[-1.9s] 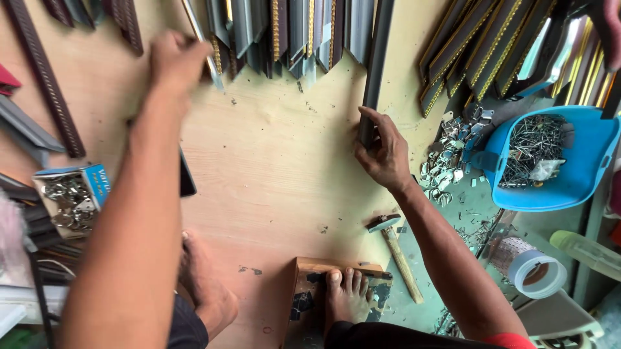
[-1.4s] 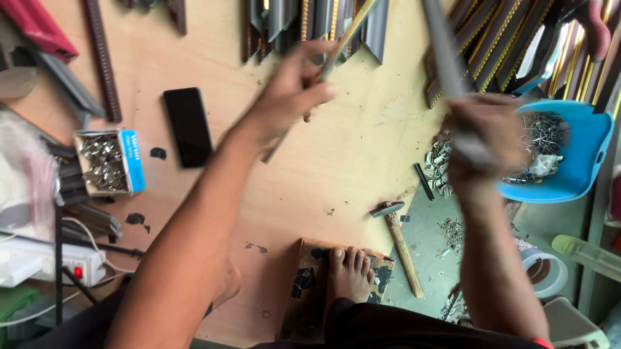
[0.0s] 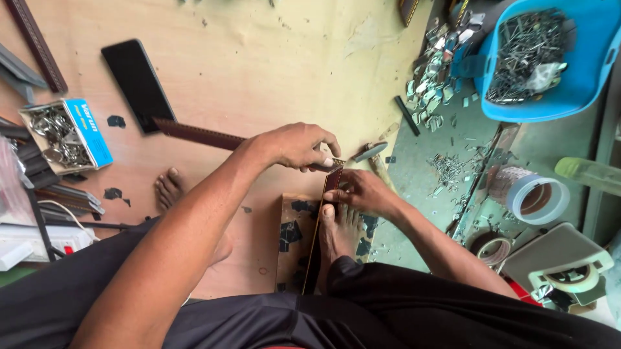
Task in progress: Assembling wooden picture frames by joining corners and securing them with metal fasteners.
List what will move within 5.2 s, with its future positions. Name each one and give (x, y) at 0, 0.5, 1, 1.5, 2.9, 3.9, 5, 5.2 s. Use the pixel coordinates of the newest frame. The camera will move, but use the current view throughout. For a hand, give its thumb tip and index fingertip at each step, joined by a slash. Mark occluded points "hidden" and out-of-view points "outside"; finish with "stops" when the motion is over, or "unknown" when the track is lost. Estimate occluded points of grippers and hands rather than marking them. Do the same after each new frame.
dark brown frame strip with gold trim: (238, 144) (244, 150) (241, 150) (241, 159) (242, 158) (239, 157) (231, 154) (237, 157)
dark brown frame strip with gold trim: (319, 228) (313, 239) (311, 240) (313, 240) (309, 248) (302, 249) stops
small metal nail: hidden hidden hidden hidden hidden hidden (515, 80) (471, 99)
left hand: (327, 163)/(334, 158) (333, 173)/(336, 160) (331, 175)/(328, 168) (326, 174)/(323, 167) (342, 179)/(307, 176) (343, 176)/(307, 177) stops
right hand: (326, 197)/(327, 183) (341, 178)/(342, 170) (342, 159)/(342, 166) (335, 158)/(335, 166) (339, 159)/(335, 167) (368, 137)/(362, 143) (527, 61)/(525, 66) (466, 68)/(465, 69)

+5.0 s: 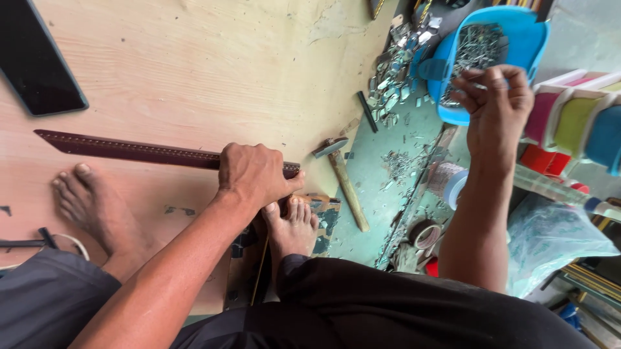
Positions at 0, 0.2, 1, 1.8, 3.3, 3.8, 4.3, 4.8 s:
dark brown frame strip with gold trim: (170, 156) (178, 159) (179, 161) (183, 163) (186, 164) (185, 149) (186, 158) (189, 159)
hammer with wooden handle: (344, 182) (344, 182) (344, 182) (344, 182) (450, 70) (421, 94) (333, 153) (345, 163)
small metal nail: (478, 85) (438, 102) (296, 161) (295, 168) hidden hidden hidden hidden
left hand: (305, 173)/(261, 182) (308, 176)/(266, 181) (314, 188)/(270, 184) (311, 186)/(273, 184) (315, 185)/(275, 189) (318, 183)/(278, 185) (313, 178)/(278, 184) (302, 169)/(285, 169)
right hand: (491, 68)/(489, 73) (443, 72)/(440, 73) (297, 154)/(299, 158) (297, 172)/(283, 137) (411, 159)/(407, 156) (419, 175)/(405, 168) (371, 163)/(366, 147) (354, 187)/(359, 172)

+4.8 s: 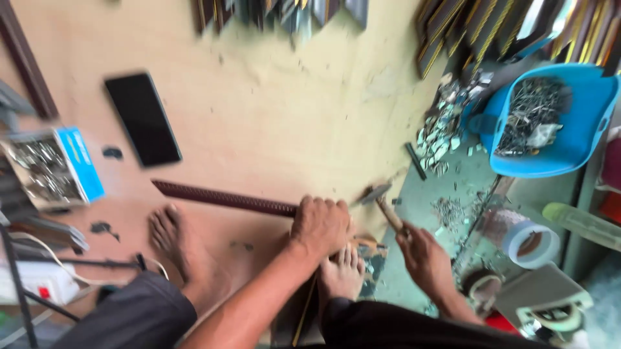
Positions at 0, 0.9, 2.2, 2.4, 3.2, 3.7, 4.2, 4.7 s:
dark brown frame strip with gold trim: (250, 204) (183, 93) hidden hidden hidden hidden hidden hidden
hammer with wooden handle: (390, 215) (393, 271) (393, 271) (393, 271) hidden hidden hidden hidden
worn wooden block: (306, 286) (306, 286) (306, 286) (306, 286) (282, 335) outside outside outside
right hand: (399, 239)/(405, 223) (292, 262)/(294, 231) (382, 216)/(387, 198) (376, 249)/(371, 240) (377, 171)/(374, 136) (384, 154)/(392, 139) (388, 183)/(393, 176) (447, 225)/(441, 219)

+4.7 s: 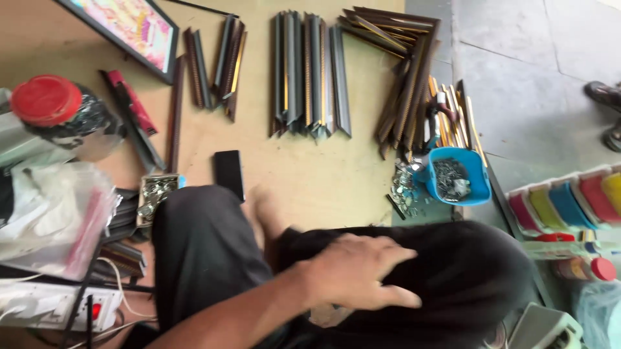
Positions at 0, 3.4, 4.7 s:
L-shaped brown frame half: hidden (436, 71) (526, 127)
left hand: (412, 305)/(407, 252) (313, 96)/(308, 122) (388, 188)/(378, 165)
right hand: (440, 236)/(435, 235) (420, 121)/(426, 122) (540, 140)/(533, 146)

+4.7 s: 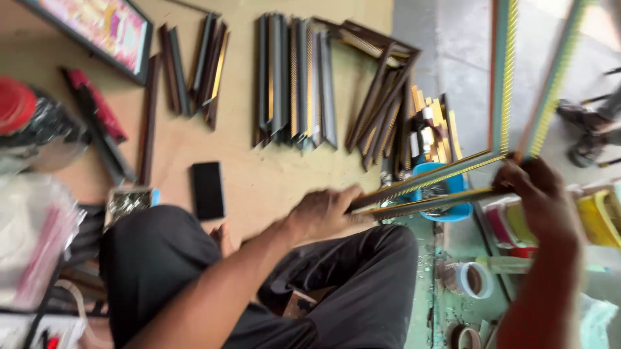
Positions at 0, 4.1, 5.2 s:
L-shaped brown frame half: (495, 155) (333, 156) (231, 134)
L-shaped brown frame half: (509, 186) (286, 200) (234, 182)
right hand: (510, 166)/(505, 171) (392, 189)/(395, 188) (386, 189)/(369, 182)

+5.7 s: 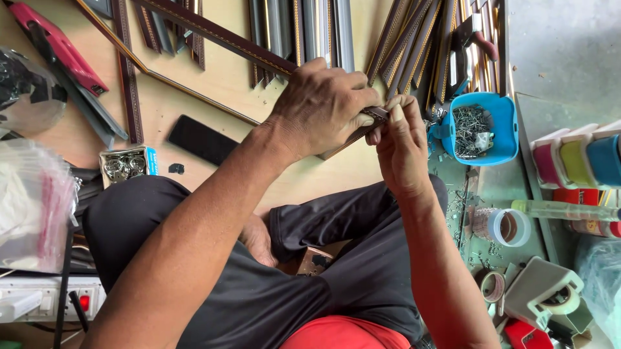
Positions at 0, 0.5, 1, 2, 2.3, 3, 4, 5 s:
L-shaped brown frame half: (233, 41) (237, 47) (239, 55) (248, 64) (250, 64) (253, 69) (251, 68) (265, 74)
L-shaped brown frame half: (213, 103) (213, 106) (211, 108) (209, 115) (210, 113) (226, 102) (234, 90) (206, 108)
left hand: (374, 117)/(368, 107) (373, 121)/(371, 107) (368, 125)/(368, 107) (385, 144)/(333, 121) (387, 128)/(341, 115) (395, 137)/(331, 121) (386, 127)/(325, 115) (383, 123)/(333, 117)
right hand: (402, 107)/(391, 107) (397, 106)/(384, 103) (395, 110)/(382, 104) (389, 111)/(383, 102) (373, 125)/(379, 114) (461, 102)/(458, 98) (455, 159)/(458, 160) (454, 129)/(455, 116)

